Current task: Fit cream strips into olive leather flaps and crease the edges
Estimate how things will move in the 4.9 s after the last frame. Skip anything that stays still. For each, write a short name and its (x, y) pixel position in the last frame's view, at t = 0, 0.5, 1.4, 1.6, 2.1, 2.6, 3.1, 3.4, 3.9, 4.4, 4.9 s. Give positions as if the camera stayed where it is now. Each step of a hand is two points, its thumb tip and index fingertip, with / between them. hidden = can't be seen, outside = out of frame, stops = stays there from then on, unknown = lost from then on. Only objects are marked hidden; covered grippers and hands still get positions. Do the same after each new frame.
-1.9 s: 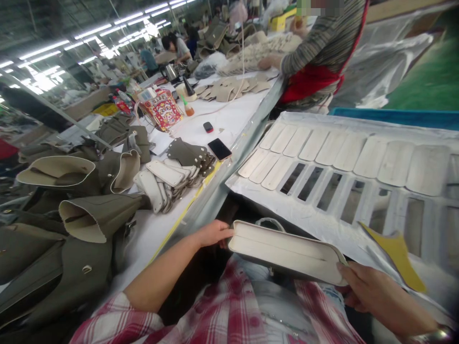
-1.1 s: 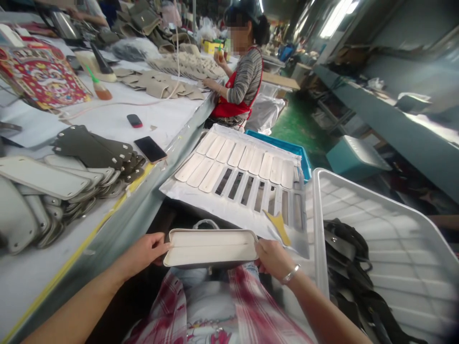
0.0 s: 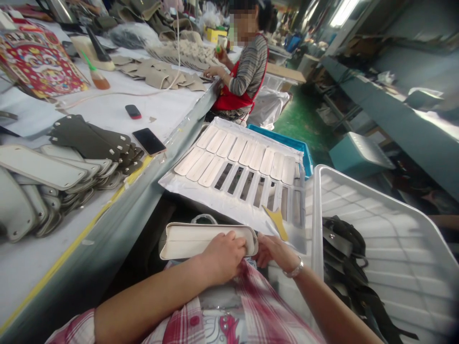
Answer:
olive leather bag piece with cream strip: (205, 241) (203, 240) (201, 243) (208, 238) (209, 244) (209, 240) (212, 242) (215, 252) (217, 254) (213, 248) (210, 243)
left hand: (246, 270)/(243, 254) (246, 272)/(243, 252) (248, 273)/(246, 247) (250, 282)/(252, 239) (168, 239)/(161, 237) (174, 231)/(165, 233) (217, 233)/(229, 221) (230, 236)/(240, 233) (231, 238)/(239, 232) (204, 236)/(219, 230) (176, 235)/(193, 227)
right hand: (256, 233)/(255, 251) (250, 238)/(256, 250) (244, 238)/(255, 242) (244, 239)/(255, 245) (247, 240)/(255, 248) (246, 238)/(254, 244) (251, 235)/(244, 223) (249, 234)/(242, 234) (242, 235)/(241, 232) (231, 230)/(223, 230) (203, 226)/(196, 231)

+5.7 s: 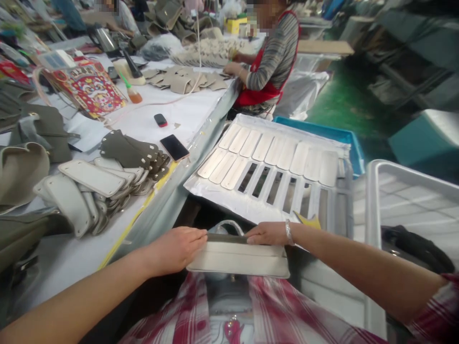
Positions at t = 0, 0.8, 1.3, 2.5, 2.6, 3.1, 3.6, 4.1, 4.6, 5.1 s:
olive leather bag piece with cream strip: (237, 257) (230, 260) (230, 260) (231, 258) (229, 258) (228, 255) (227, 254) (238, 256) (237, 253) (232, 255)
left hand: (200, 252)/(210, 243) (259, 282)/(257, 280) (260, 283)/(256, 284) (260, 277)/(259, 278) (260, 276)/(259, 274) (258, 273)/(256, 268) (256, 271)/(254, 263) (239, 269)/(237, 273) (236, 268)/(237, 263) (206, 264)/(205, 266)
right hand: (244, 241)/(238, 244) (284, 284)/(283, 284) (283, 288)/(281, 281) (280, 279)/(280, 283) (280, 278)/(287, 276) (273, 270)/(273, 296) unknown

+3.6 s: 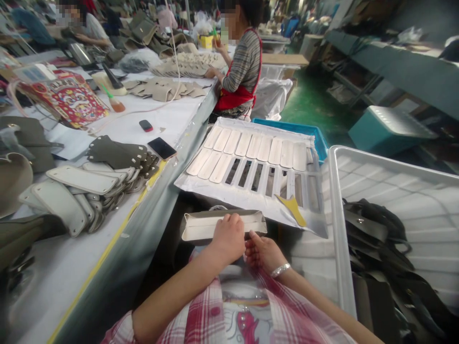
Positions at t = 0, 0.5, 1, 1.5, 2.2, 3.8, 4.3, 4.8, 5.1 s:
olive leather bag piece with cream strip: (218, 226) (227, 225) (226, 223) (222, 224) (215, 223) (230, 223) (217, 227) (234, 226) (231, 226)
yellow plastic scraper: (293, 207) (293, 207) (293, 207) (293, 207) (293, 207) (293, 207) (287, 205) (282, 202) (269, 234)
left hand: (242, 233)/(241, 229) (229, 233)/(227, 236) (226, 233)/(226, 230) (200, 233)/(200, 236) (197, 231)/(195, 232) (227, 239)/(229, 214) (245, 241)/(249, 214) (255, 244)/(256, 214) (261, 221)/(266, 214)

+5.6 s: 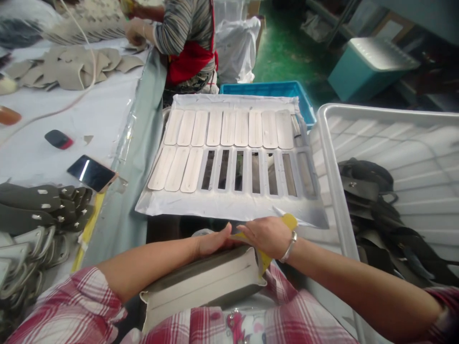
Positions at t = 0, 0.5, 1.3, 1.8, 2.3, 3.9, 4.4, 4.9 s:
olive leather bag piece with cream strip: (202, 285) (202, 292) (208, 299) (212, 294) (218, 300) (218, 303) (213, 300) (200, 298)
yellow plastic scraper: (267, 248) (268, 253) (265, 252) (273, 235) (296, 258) (282, 229) (239, 237) (296, 256)
left hand: (230, 219)/(256, 254) (235, 238)/(243, 254) (241, 257)/(246, 253) (245, 255)/(244, 246) (258, 262)/(259, 252) (245, 278)/(251, 253) (239, 270)/(242, 260) (272, 308)/(251, 249)
right hand: (240, 228)/(253, 236) (237, 237)/(249, 242) (234, 244)/(243, 246) (261, 222)/(265, 233) (298, 240)/(287, 258) (288, 212)/(284, 246) (236, 231)/(238, 258) (307, 259)/(294, 252)

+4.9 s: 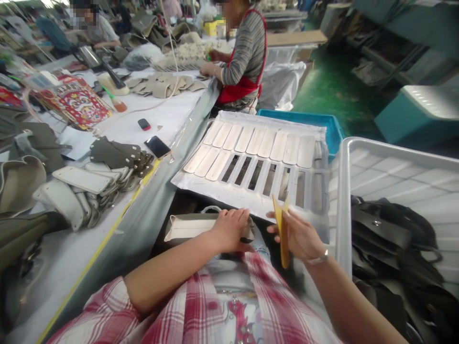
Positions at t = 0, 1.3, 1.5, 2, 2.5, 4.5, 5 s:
olive leather bag piece with cream strip: (207, 228) (208, 225) (206, 225) (203, 227) (201, 225) (197, 230) (199, 229)
yellow plastic scraper: (283, 231) (262, 240) (259, 242) (258, 248) (258, 248) (253, 209) (256, 216)
left hand: (253, 250)/(249, 211) (242, 230)/(253, 210) (239, 233)/(250, 210) (245, 255)/(245, 207) (244, 245)/(244, 213) (237, 249)/(236, 219) (237, 246)/(236, 219)

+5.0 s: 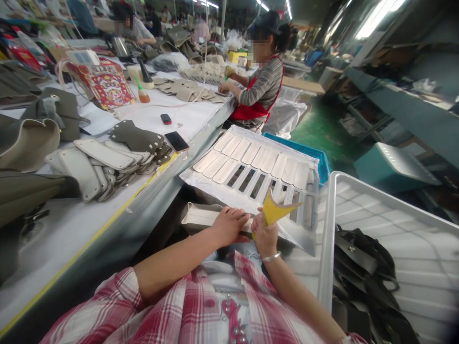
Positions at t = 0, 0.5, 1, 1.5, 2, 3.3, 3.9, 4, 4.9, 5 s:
olive leather bag piece with cream strip: (213, 219) (215, 219) (215, 214) (219, 220) (223, 220) (215, 210) (216, 211) (216, 211) (214, 216) (213, 217)
yellow plastic scraper: (271, 212) (233, 208) (209, 201) (194, 194) (188, 191) (197, 195) (201, 198) (202, 198) (239, 206) (241, 214)
left hand: (247, 238)/(249, 215) (189, 203)/(191, 191) (176, 198)/(193, 200) (167, 206)/(191, 209) (180, 213)/(187, 215) (180, 201)/(186, 213) (182, 200)/(184, 213) (183, 199)/(190, 210) (183, 202)/(194, 199) (183, 203)/(194, 200)
right hand: (259, 209)/(259, 209) (232, 208)/(232, 213) (204, 197)/(210, 200) (175, 194)/(187, 196) (172, 200)/(182, 198) (178, 198)/(188, 200) (184, 195)/(193, 201) (186, 195)/(195, 201) (233, 193)/(232, 207) (235, 200)/(235, 214)

